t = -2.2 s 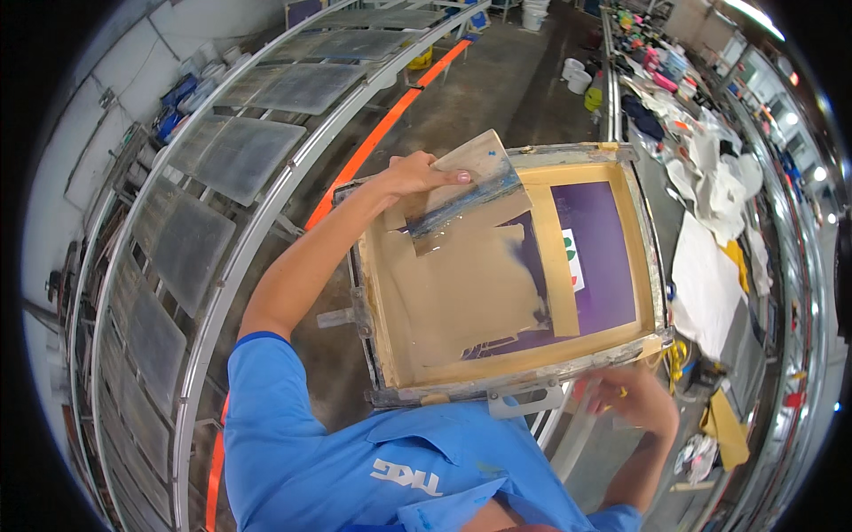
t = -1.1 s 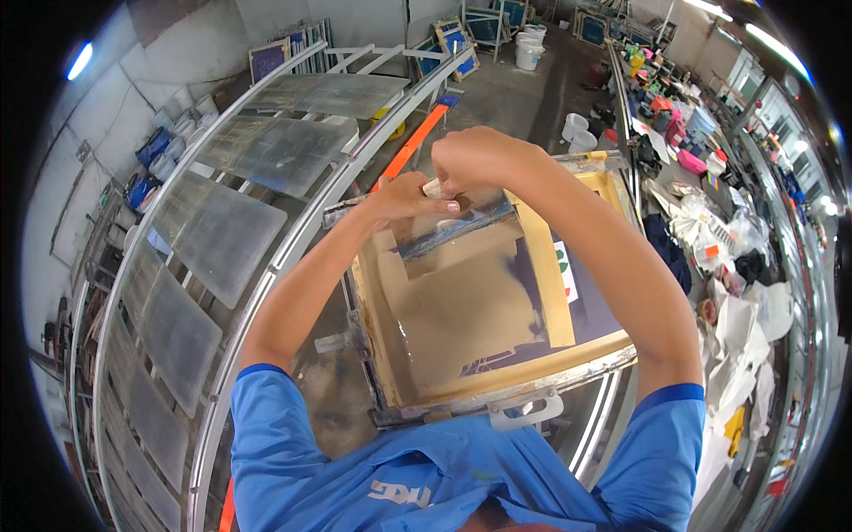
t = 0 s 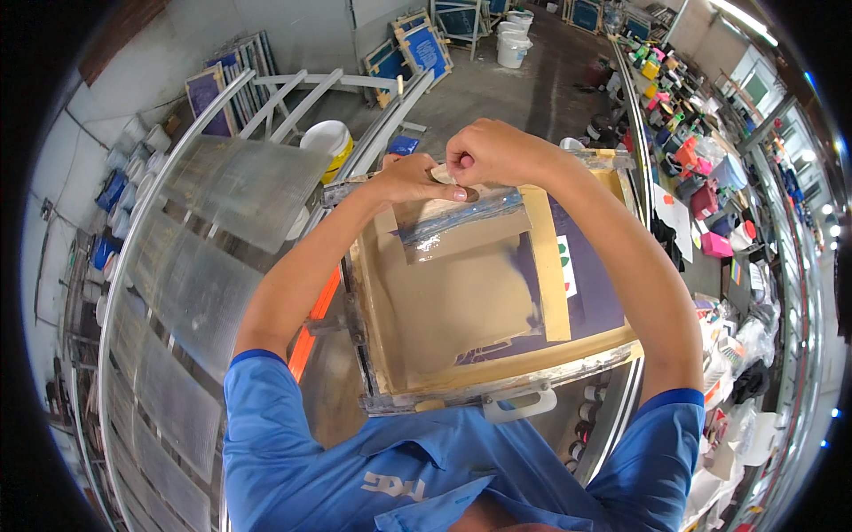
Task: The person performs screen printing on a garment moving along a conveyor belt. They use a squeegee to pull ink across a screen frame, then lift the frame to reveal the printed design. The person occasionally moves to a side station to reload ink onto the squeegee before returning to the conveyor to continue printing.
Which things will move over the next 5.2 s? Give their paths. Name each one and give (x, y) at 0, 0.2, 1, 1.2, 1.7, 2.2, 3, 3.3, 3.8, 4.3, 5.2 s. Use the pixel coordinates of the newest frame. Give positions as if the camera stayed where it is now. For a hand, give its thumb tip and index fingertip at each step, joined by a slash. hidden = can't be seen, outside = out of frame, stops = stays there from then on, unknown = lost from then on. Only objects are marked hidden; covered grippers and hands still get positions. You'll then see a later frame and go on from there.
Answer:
purple mesh screen printing frame: (490, 286) (507, 237) (533, 109) (531, 90) (541, 71) (539, 53) (545, 25) (540, 24) (542, 8) outside (616, 18)
wooden squeegee: (457, 215) (480, 171) (515, 67) (512, 48) (510, 40) (502, 26) (519, 4) (511, 4) (504, 3) outside (604, 25)
left hand: (461, 201)/(431, 182) (481, 161)/(450, 151) (516, 63)/(494, 66) (518, 47)/(498, 55) (513, 28)/(497, 38) (506, 16)/(493, 23) outside/(509, 2) outside/(504, 1) outside/(496, 2) outside unknown
right hand: (463, 178)/(466, 172) (496, 139)/(497, 136) (527, 42)/(527, 44) (531, 30)/(532, 30) (624, 88)/(623, 89) (567, 67)/(561, 67) (576, 37)/(571, 39) (576, 22)/(572, 25) (564, 9)/(560, 11) (566, 3)/(563, 4) (602, 18)/(609, 22)

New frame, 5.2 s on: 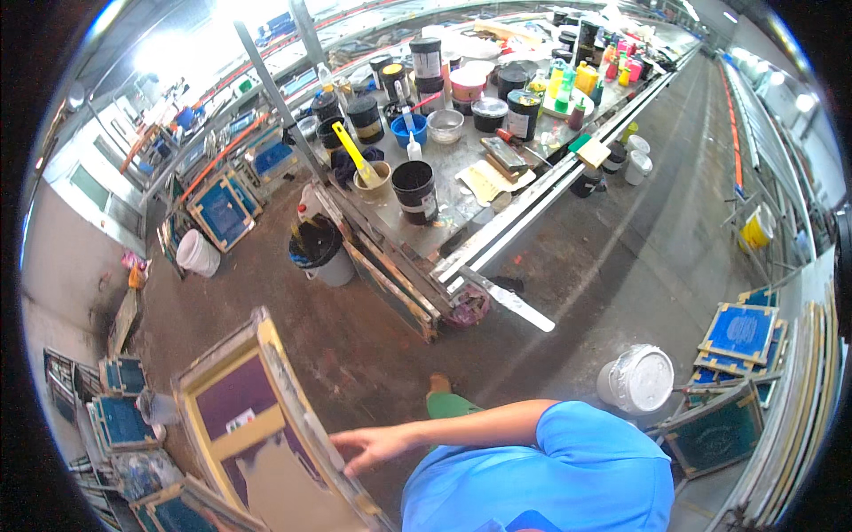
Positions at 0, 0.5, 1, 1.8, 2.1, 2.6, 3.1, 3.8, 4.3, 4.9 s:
purple mesh screen printing frame: (266, 439) (295, 312) (346, 315) (379, 288) (378, 287) (370, 283) (354, 276) (364, 273) stops
wooden squeegee: (327, 468) (251, 358) (292, 336) (330, 298) (332, 293) (304, 271) (316, 267) (336, 302) (377, 319) (352, 355)
right hand: (352, 476)/(319, 449) (350, 308)/(352, 299) (405, 318)/(409, 314) (440, 293)/(448, 288) (441, 295)/(458, 285) (428, 345)/(445, 336) (411, 341)/(421, 327) (418, 337)/(428, 324) (421, 338)/(428, 326) (422, 343)/(431, 331)

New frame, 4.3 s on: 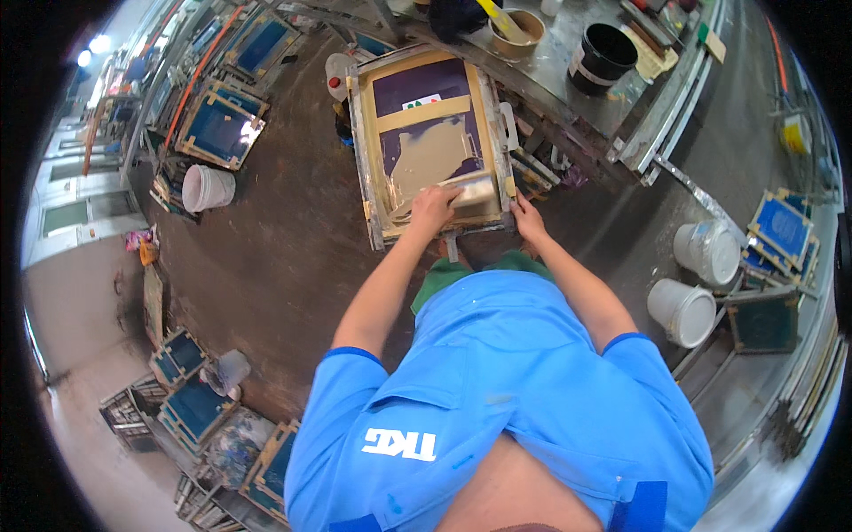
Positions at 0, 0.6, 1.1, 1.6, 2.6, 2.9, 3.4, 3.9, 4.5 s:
wooden squeegee: (467, 190) (444, 237) (396, 186) (379, 153) (461, 192) (467, 206) (439, 230) (389, 191) (444, 169)
left hand: (450, 213)/(460, 191) (439, 262)/(448, 239) (393, 213)/(388, 200) (383, 173)/(374, 167) (442, 214)/(448, 192) (445, 216)/(462, 199) (428, 249)/(441, 224) (390, 218)/(384, 205) (448, 177)/(439, 178)
right hand: (512, 203)/(515, 188) (515, 209)/(520, 194) (513, 205)/(518, 191) (503, 203)/(509, 191) (510, 208)/(521, 196) (507, 203)/(516, 194) (513, 205)/(522, 199) (510, 205)/(527, 200) (508, 201)/(528, 195)

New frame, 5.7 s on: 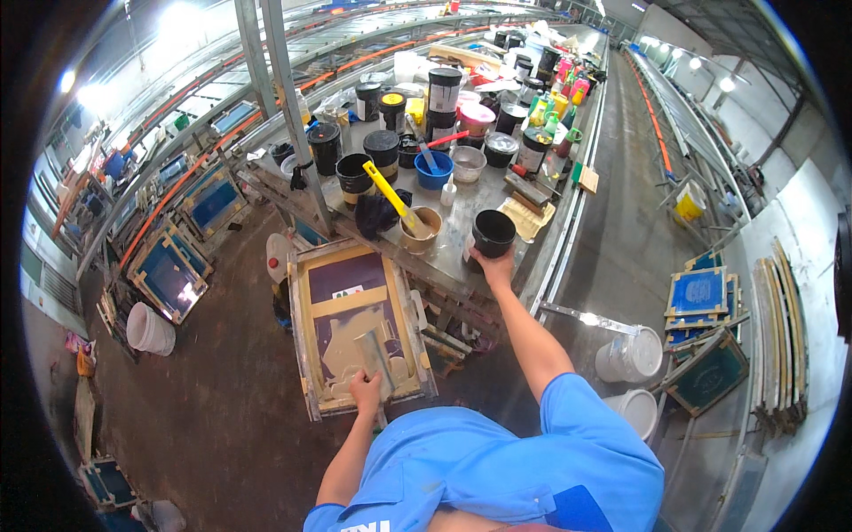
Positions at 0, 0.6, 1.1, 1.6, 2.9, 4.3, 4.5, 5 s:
wooden squeegee: (375, 362) (337, 383) (377, 372) (336, 383) (381, 368) (334, 383) (330, 387) (327, 387)
black ink cup with white label: (490, 239) (469, 340) (457, 378) (444, 384) (453, 371) (432, 388) stops
left hand: (378, 375)/(372, 373) (348, 399)/(340, 398) (381, 387)/(373, 383) (346, 393)/(339, 390) (383, 376)/(376, 370) (342, 389)/(336, 385) stops
right hand: (471, 252)/(502, 236) (461, 367)/(486, 322) (462, 401)/(476, 352) (460, 402)/(457, 357) (455, 397)/(471, 346) (452, 406)/(441, 361) (451, 405)/(440, 363) (458, 402)/(442, 362)

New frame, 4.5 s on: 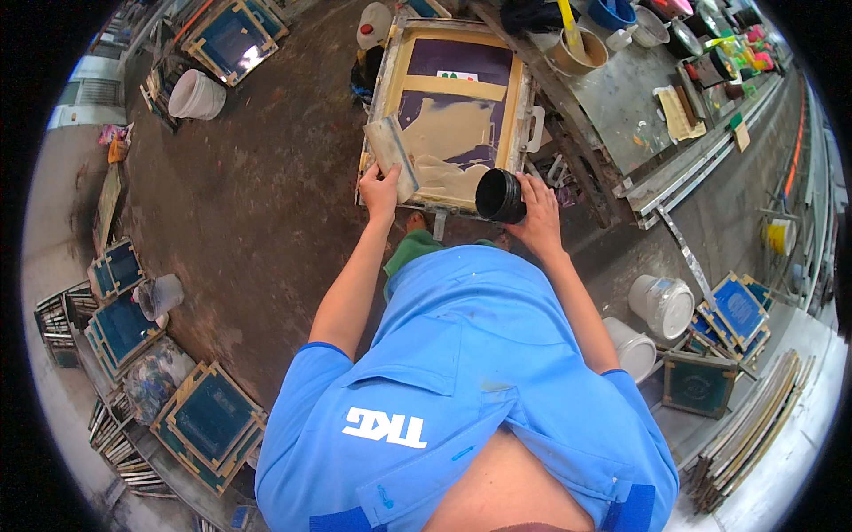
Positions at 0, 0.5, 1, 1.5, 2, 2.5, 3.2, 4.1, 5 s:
wooden squeegee: (391, 157) (389, 156) (408, 155) (465, 158) (398, 138) (419, 144) (452, 169) (469, 205) (389, 130)
black ink cup with white label: (502, 197) (505, 197) (530, 183) (627, 118) (649, 109) (652, 98) (654, 113) stops
left hand: (398, 165)/(392, 161) (396, 163)/(391, 160) (415, 163)/(409, 156) (467, 166)/(461, 159) (407, 153)/(400, 146) (419, 152)/(412, 150) (432, 186)/(441, 165) (448, 219)/(473, 204) (386, 143)/(379, 133)
right hand: (509, 223)/(520, 175) (516, 223)/(523, 175) (519, 213)/(555, 166) (597, 129)/(639, 121) (618, 104)/(662, 119) (620, 106)/(668, 124) (527, 270)/(541, 264) (532, 281)/(545, 276) (544, 265)/(555, 261)

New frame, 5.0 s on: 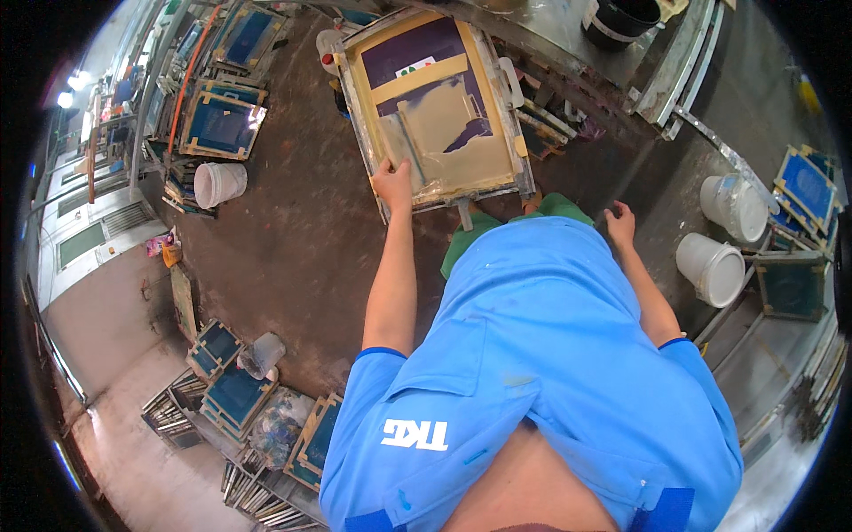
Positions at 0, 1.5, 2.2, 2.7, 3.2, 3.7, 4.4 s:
purple mesh screen printing frame: (431, 109) (431, 109) (431, 109) (438, 122) (364, 187) (223, 214) (163, 154)
wooden squeegee: (401, 150) (393, 165) (418, 163) (408, 177) (362, 230) (260, 266) (204, 232)
left hand: (404, 163)/(393, 157) (391, 188)/(385, 180) (423, 173)/(421, 169) (394, 184)/(406, 184) (344, 234)/(359, 233) (247, 278)/(261, 271) (191, 244)/(204, 238)
right hand: (604, 211)/(614, 203) (603, 195)/(611, 185) (513, 100)/(521, 85) (534, 75)/(535, 64) (490, 118)/(489, 113) (295, 135)/(293, 132) (190, 103)/(194, 104)

